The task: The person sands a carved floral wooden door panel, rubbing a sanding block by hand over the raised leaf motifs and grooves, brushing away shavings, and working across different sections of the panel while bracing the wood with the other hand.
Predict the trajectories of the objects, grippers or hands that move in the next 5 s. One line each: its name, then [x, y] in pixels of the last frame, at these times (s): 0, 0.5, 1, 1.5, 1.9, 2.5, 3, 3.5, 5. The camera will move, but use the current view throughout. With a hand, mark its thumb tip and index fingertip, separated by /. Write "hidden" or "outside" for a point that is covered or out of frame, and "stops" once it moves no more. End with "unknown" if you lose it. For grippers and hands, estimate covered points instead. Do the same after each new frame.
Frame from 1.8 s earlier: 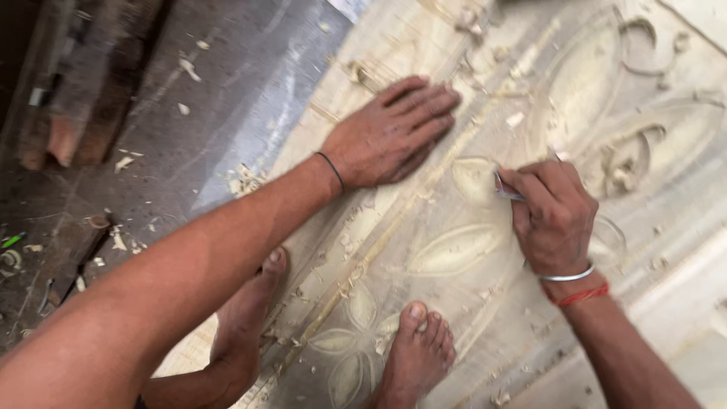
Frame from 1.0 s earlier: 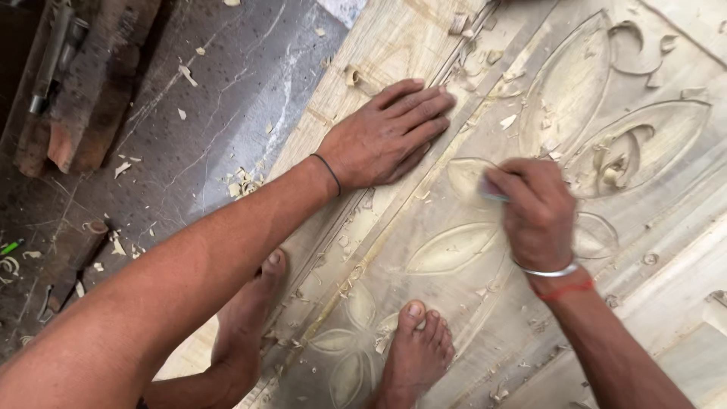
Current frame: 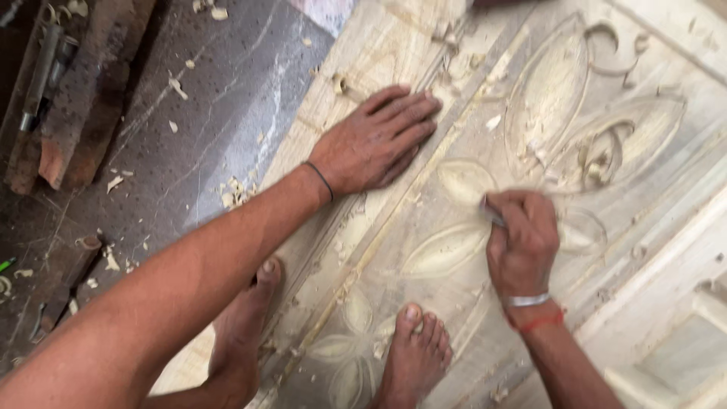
small folded piece of sandpaper: [491, 212] [492, 190] [508, 193] [517, 172] [518, 205] [495, 187] [505, 200] [516, 193] [479, 161]
right hand: [499, 202]/[488, 184] [498, 200]/[494, 187] [497, 186]/[496, 180] [501, 173]/[511, 170] [501, 195]/[515, 200] [492, 187]/[496, 186] [494, 181]/[499, 180] [502, 192]/[512, 192] [473, 178]/[487, 173]

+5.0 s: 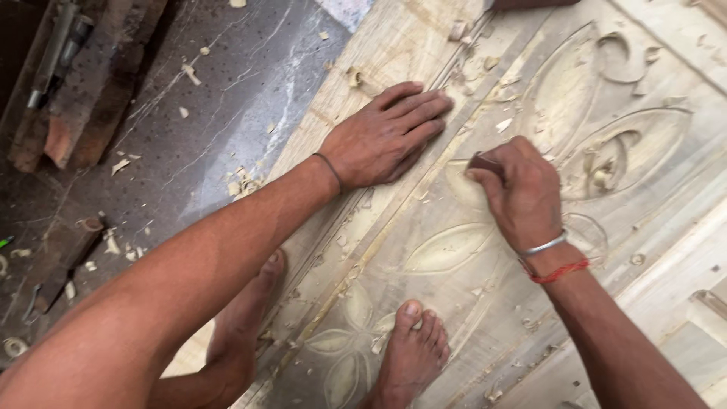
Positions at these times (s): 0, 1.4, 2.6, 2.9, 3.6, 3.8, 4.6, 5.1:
small folded piece of sandpaper: [485, 165] [509, 195] [499, 173] [502, 169] [497, 179] [476, 169] [492, 183] [496, 177]
right hand: [478, 180]/[492, 177] [481, 186]/[495, 183] [482, 177]/[491, 172] [482, 175]/[493, 173] [467, 172]/[476, 166] [464, 173]/[478, 171] [473, 175]/[490, 177] [473, 171]/[488, 171]

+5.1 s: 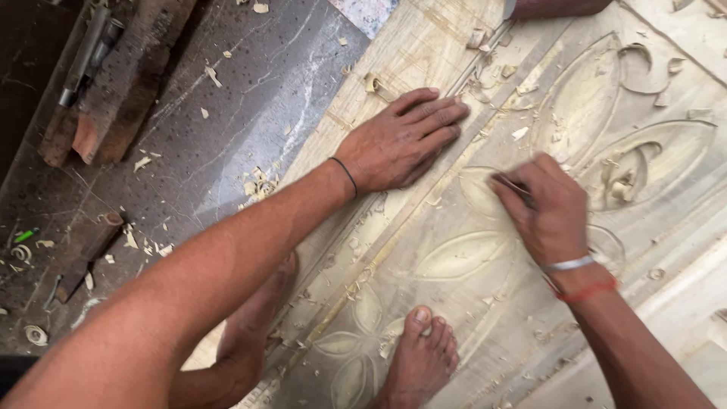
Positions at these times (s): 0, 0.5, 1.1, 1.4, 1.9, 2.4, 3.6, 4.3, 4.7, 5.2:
small folded piece of sandpaper: [511, 186] [498, 174] [506, 175] [505, 175] [515, 190] [498, 192] [477, 207] [485, 223] [489, 215] [462, 194]
right hand: [487, 180]/[503, 180] [490, 181]/[506, 181] [494, 178]/[510, 179] [493, 180]/[511, 180] [488, 182]/[504, 182] [488, 200]/[500, 198] [489, 222]/[483, 200] [489, 225]/[483, 200] [486, 222]/[480, 203] [477, 216]/[470, 187]

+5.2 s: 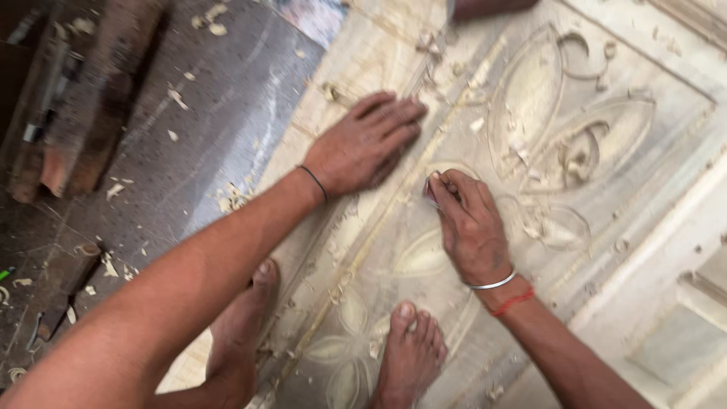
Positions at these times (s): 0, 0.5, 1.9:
small folded piece of sandpaper: [432, 190] [463, 203] [441, 193]
right hand: [448, 209]/[438, 182] [467, 212]/[455, 191] [458, 203]/[444, 179]

